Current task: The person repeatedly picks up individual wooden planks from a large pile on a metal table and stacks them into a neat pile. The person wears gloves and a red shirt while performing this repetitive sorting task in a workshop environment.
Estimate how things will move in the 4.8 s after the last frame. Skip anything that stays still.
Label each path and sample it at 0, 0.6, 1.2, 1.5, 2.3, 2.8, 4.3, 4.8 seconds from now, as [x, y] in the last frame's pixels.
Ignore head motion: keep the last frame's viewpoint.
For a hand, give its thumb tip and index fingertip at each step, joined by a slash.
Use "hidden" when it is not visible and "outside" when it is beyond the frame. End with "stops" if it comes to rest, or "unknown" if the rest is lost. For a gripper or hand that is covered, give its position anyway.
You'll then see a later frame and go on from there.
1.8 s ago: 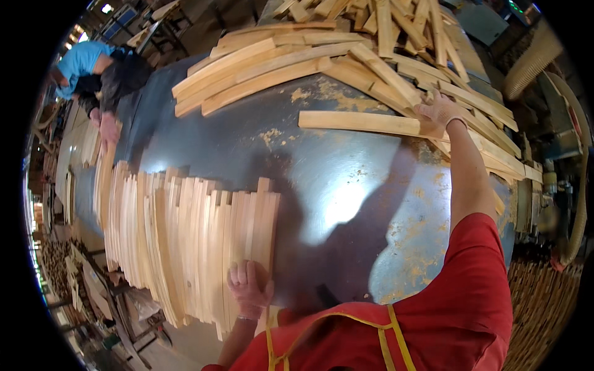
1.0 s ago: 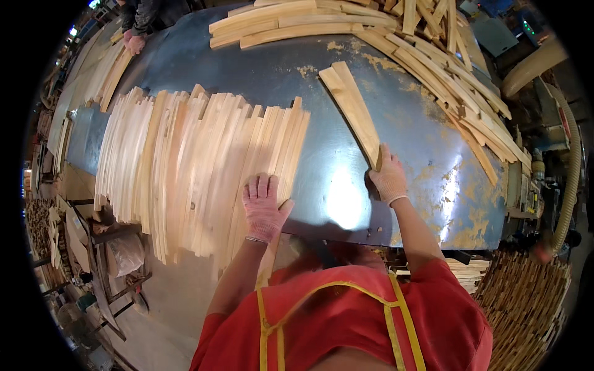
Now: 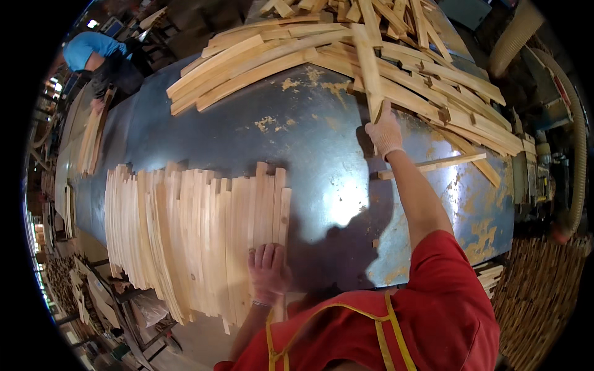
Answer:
pale wooden planks: [368, 72] [363, 136] [300, 226] [293, 227] [293, 227] hidden hidden hidden
small bunch of wooden planks: hidden hidden hidden [382, 77] [371, 65] [318, 246] hidden hidden
wide bundle of wooden planks: [243, 232] [243, 232] [243, 232] [243, 232] [243, 232] [243, 232] [236, 211] [269, 263]
left hand: [284, 267]/[281, 248] [289, 265]/[280, 245] [315, 303]/[297, 279] [304, 269]/[290, 247] [300, 275]/[292, 256] [290, 286]/[271, 271] [215, 251]/[177, 209] [227, 270]/[219, 253]
right hand: [372, 127]/[388, 103] [394, 184]/[398, 155] [299, 271]/[307, 253] [336, 221]/[340, 205] [392, 98]/[396, 77] [327, 257]/[329, 231] [333, 185]/[340, 141] [332, 260]/[330, 244]

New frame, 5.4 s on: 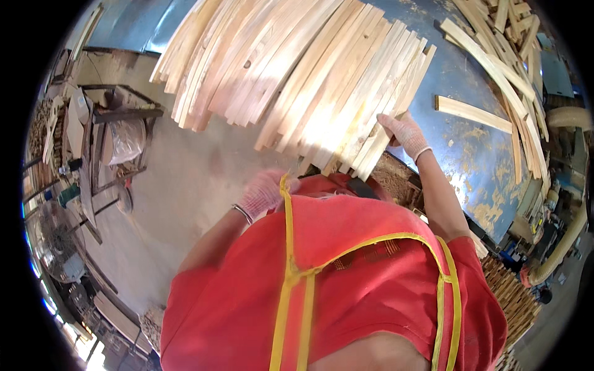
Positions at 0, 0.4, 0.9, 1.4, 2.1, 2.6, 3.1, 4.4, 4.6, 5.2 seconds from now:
wide bundle of wooden planks: [348, 93] [350, 89] [344, 75] [314, 55] [202, 29] [206, 21] [218, 28] [222, 29] [218, 31] [222, 24]
row of aligned wooden planks: [237, 51] [237, 51] [237, 51] [213, 28] [153, 28] stops
left hand: [291, 183]/[292, 178] [310, 166]/[317, 163] [328, 103]/[322, 79] [198, 70]/[182, 53] [167, 92]/[174, 96] [154, 56]/[162, 52] [152, 54]/[152, 52] [151, 57]/[153, 51] [159, 58]/[156, 44] [176, 21]/[173, 16]
right hand: [382, 115]/[393, 111] [375, 125]/[388, 108] [385, 110]/[390, 99] [340, 81]/[354, 88] [241, 27]/[250, 24] [285, 40]/[294, 37] [239, 42]/[253, 35] [260, 10]/[282, 1] outside [225, 26]/[255, 20]

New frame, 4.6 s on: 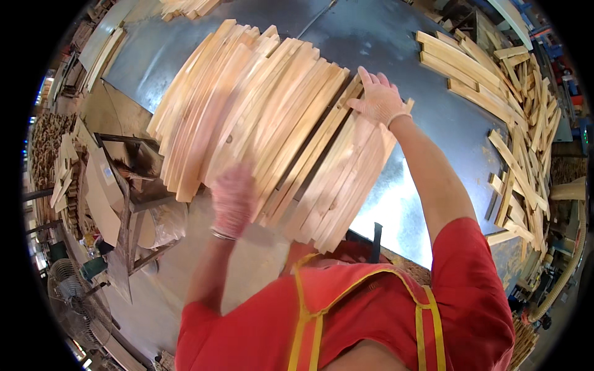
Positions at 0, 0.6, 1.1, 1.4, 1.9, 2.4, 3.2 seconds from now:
row of aligned wooden planks: [218, 111] [218, 111] [253, 118] [256, 125] stops
pair of tan wooden planks: hidden hidden [520, 175] [507, 159] [497, 151] [426, 159] [374, 167]
left hand: [257, 186]/[252, 166] [284, 139]/[274, 125] [313, 153]/[305, 120] [391, 215]/[403, 188] [418, 225]/[426, 202] [405, 176]/[392, 162] [408, 180]/[410, 164]
right hand: [352, 101]/[363, 70] [357, 176]/[374, 162] [437, 172]/[442, 158] [505, 165]/[517, 156] [479, 183]/[489, 173] [410, 217]/[416, 192] [499, 202]/[506, 193]

